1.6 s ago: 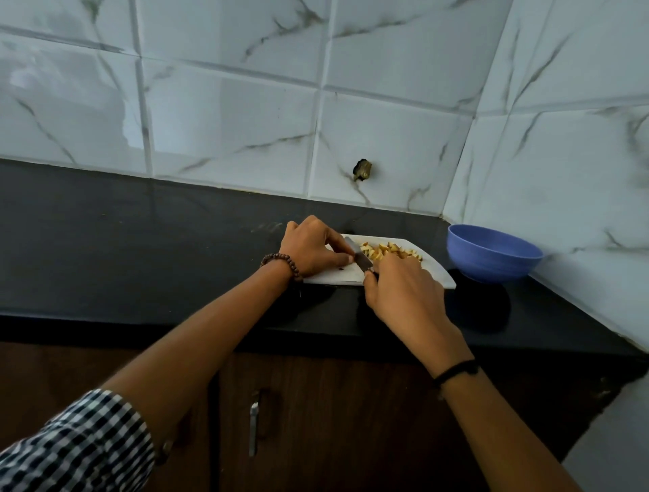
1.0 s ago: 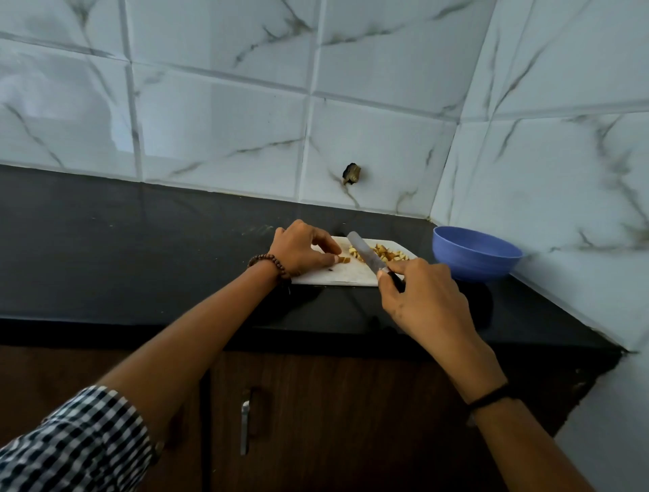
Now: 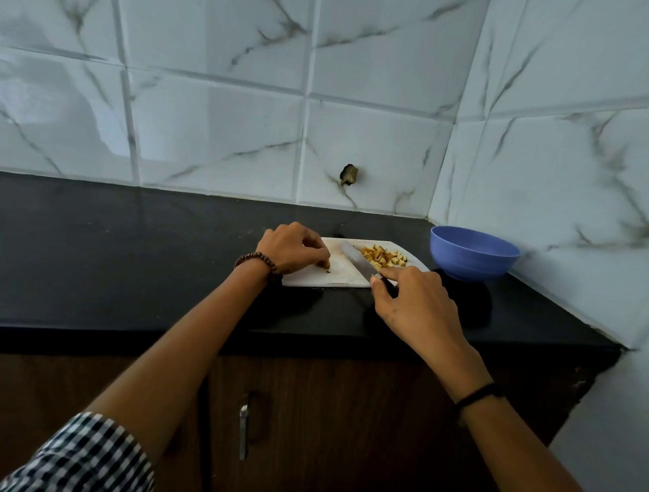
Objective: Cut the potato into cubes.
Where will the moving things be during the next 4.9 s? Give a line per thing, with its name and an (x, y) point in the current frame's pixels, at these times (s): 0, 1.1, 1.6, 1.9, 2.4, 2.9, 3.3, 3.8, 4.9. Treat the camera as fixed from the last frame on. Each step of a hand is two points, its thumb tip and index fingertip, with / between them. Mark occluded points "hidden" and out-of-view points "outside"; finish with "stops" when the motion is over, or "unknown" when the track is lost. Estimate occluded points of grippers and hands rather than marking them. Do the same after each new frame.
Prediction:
black-handled kitchen knife: (367, 269) (352, 268) (348, 276) (370, 283) (372, 270) (366, 269) (354, 261) (340, 259) (362, 279)
small potato slice: (323, 264) (332, 262) (332, 262) (330, 260) (329, 265) (332, 263) stops
left hand: (331, 255)/(326, 260) (333, 249)/(325, 252) (334, 251)/(325, 253) (332, 250)/(330, 253) (335, 249)/(326, 259) (338, 254)/(332, 252) (341, 252)/(333, 249) (337, 252)/(331, 252) (323, 219)/(317, 262)
right hand: (373, 270)/(377, 262) (353, 269)/(357, 269) (347, 287)/(356, 279) (376, 288)/(382, 285) (375, 272)/(380, 261) (370, 272)/(378, 257) (355, 265)/(361, 256) (342, 275)/(350, 268) (363, 281)/(366, 276)

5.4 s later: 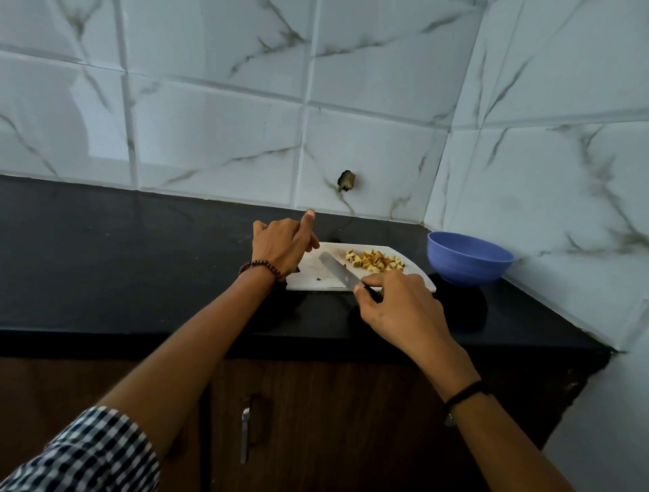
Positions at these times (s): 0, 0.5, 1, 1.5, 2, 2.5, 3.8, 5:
black-handled kitchen knife: (350, 279) (356, 283) (362, 292) (357, 282) (365, 275) (367, 268) (335, 263) (333, 268)
potato chunk with brown skin: hidden (296, 250) (296, 250) (296, 248) (323, 253) (332, 257) (325, 257) (311, 237)
left hand: (309, 210)/(315, 248) (292, 206)/(305, 243) (273, 204)/(290, 234) (298, 244)/(290, 239) (326, 242)/(317, 247) (337, 258)/(329, 254) (329, 253)/(322, 251) (312, 232)/(307, 231)
right hand: (356, 282)/(359, 268) (364, 287)/(368, 272) (373, 298)/(372, 282) (366, 285)/(364, 274) (371, 277)/(374, 266) (373, 272)/(379, 262) (341, 270)/(347, 271) (335, 273)/(343, 279)

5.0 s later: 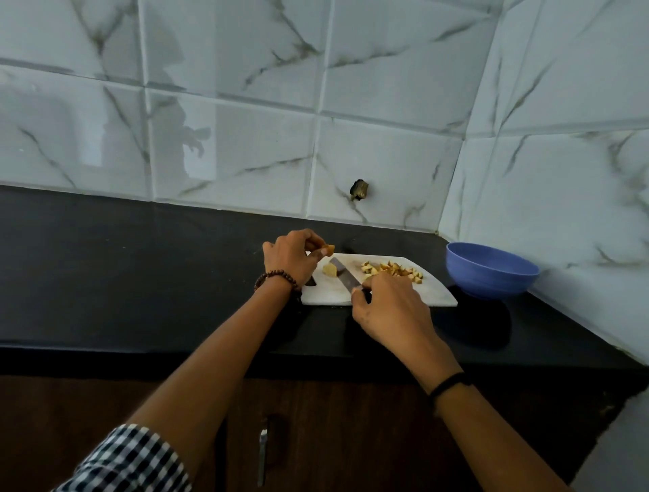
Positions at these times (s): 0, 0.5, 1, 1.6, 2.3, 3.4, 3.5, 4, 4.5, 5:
black-handled kitchen knife: (350, 281) (374, 270) (373, 273) (357, 270) (375, 287) (385, 279) (384, 280) (372, 281) (363, 286) (388, 280)
potato chunk with brown skin: (328, 250) (347, 265) (344, 270) (343, 270) (335, 270) (348, 276) (349, 275) (351, 274) (345, 275) (329, 269)
left hand: (327, 243)/(322, 242) (347, 257)/(342, 256) (348, 265)/(336, 265) (345, 265)/(334, 264) (337, 261)/(330, 257) (352, 270)/(348, 265) (351, 269)/(350, 265) (353, 269)/(350, 264) (351, 268)/(347, 265) (322, 252)/(337, 253)
right hand: (352, 286)/(360, 292) (378, 275)/(381, 284) (376, 279)/(378, 277) (362, 273)/(363, 276) (383, 289)/(381, 284) (391, 282)/(393, 266) (388, 284)/(392, 266) (374, 285)/(375, 284) (364, 300)/(370, 290) (396, 286)/(396, 281)

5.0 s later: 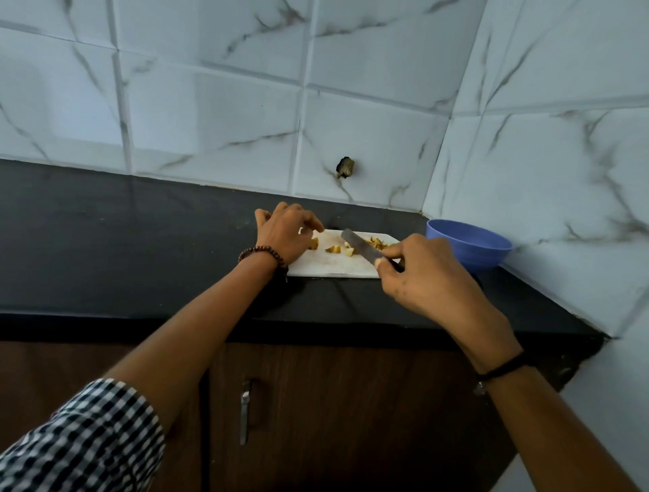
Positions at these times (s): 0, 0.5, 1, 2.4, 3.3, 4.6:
black-handled kitchen knife: (370, 253) (369, 260) (352, 253) (343, 252) (365, 254) (368, 253)
potato chunk with brown skin: (313, 243) (315, 244) (324, 246) (324, 245) (325, 246) (330, 245)
left hand: (307, 227)/(322, 228) (320, 236)/(320, 235) (327, 241)/(323, 237) (327, 239)/(325, 234) (310, 232)/(324, 232) (332, 246)/(328, 240)
right hand: (377, 258)/(377, 254) (372, 261)/(378, 258) (355, 257)/(358, 255) (346, 257)/(352, 266) (371, 256)/(371, 261) (372, 259)/(375, 252)

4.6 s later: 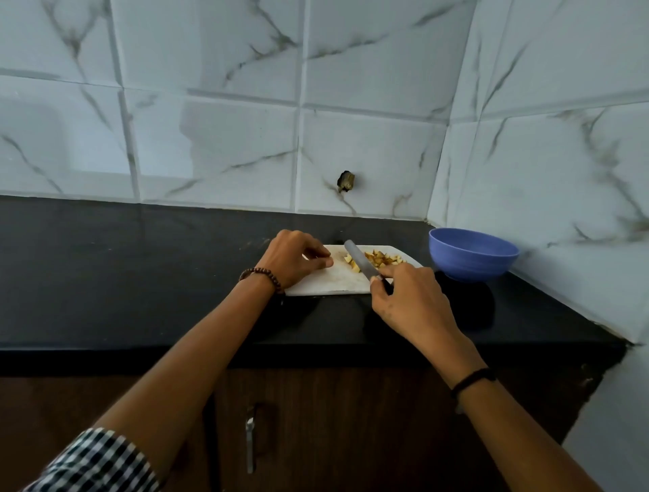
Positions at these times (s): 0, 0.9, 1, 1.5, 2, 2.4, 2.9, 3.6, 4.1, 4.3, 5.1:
black-handled kitchen knife: (367, 267) (366, 269) (366, 269) (359, 278) (361, 267) (352, 268) (343, 263) (378, 275) (358, 277) (363, 278) (372, 266)
potato chunk with brown skin: (331, 261) (339, 273) (337, 256) hidden hidden hidden hidden hidden hidden hidden hidden
potato wedge with brown skin: hidden hidden hidden (313, 257) (330, 265) (333, 266) stops
left hand: (332, 261)/(328, 256) (341, 265)/(340, 266) (339, 248)/(337, 257) (307, 246)/(307, 247) (335, 256)/(328, 253) (335, 257)/(330, 255) (336, 258)/(330, 257) (335, 261)/(336, 254) (335, 258)/(333, 251) (336, 260)/(335, 255) (337, 260)/(341, 254)
right hand: (371, 273)/(375, 266) (371, 272)/(374, 259) (369, 272)/(374, 259) (364, 278)/(367, 270) (365, 271)/(367, 264) (353, 269)/(357, 275) (348, 263)/(358, 279) (389, 278)/(384, 274) (359, 281)/(364, 277) (369, 280)/(369, 271) (380, 269)/(383, 259)

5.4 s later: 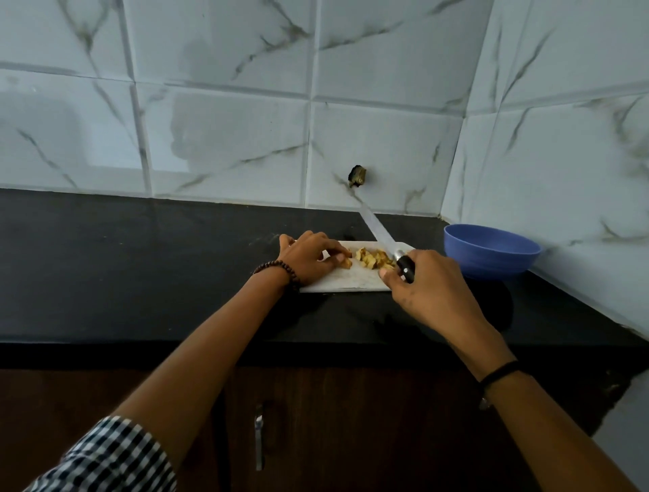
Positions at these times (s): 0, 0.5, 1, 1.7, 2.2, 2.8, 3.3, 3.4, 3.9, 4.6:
black-handled kitchen knife: (388, 243) (347, 233) (344, 228) (361, 256) (359, 259) (352, 258) (367, 284) (374, 284) (363, 267) (357, 268)
left hand: (342, 253)/(350, 252) (343, 253)/(347, 249) (344, 258)/(344, 251) (342, 259)/(340, 255) stops
right hand: (379, 270)/(393, 271) (347, 268)/(355, 259) (348, 261)/(353, 251) (367, 264)/(368, 267) (365, 263)/(360, 271) (356, 269)/(364, 270) (372, 296)/(379, 296) (381, 291)/(386, 288) (365, 274)/(368, 275) (357, 275)/(362, 277)

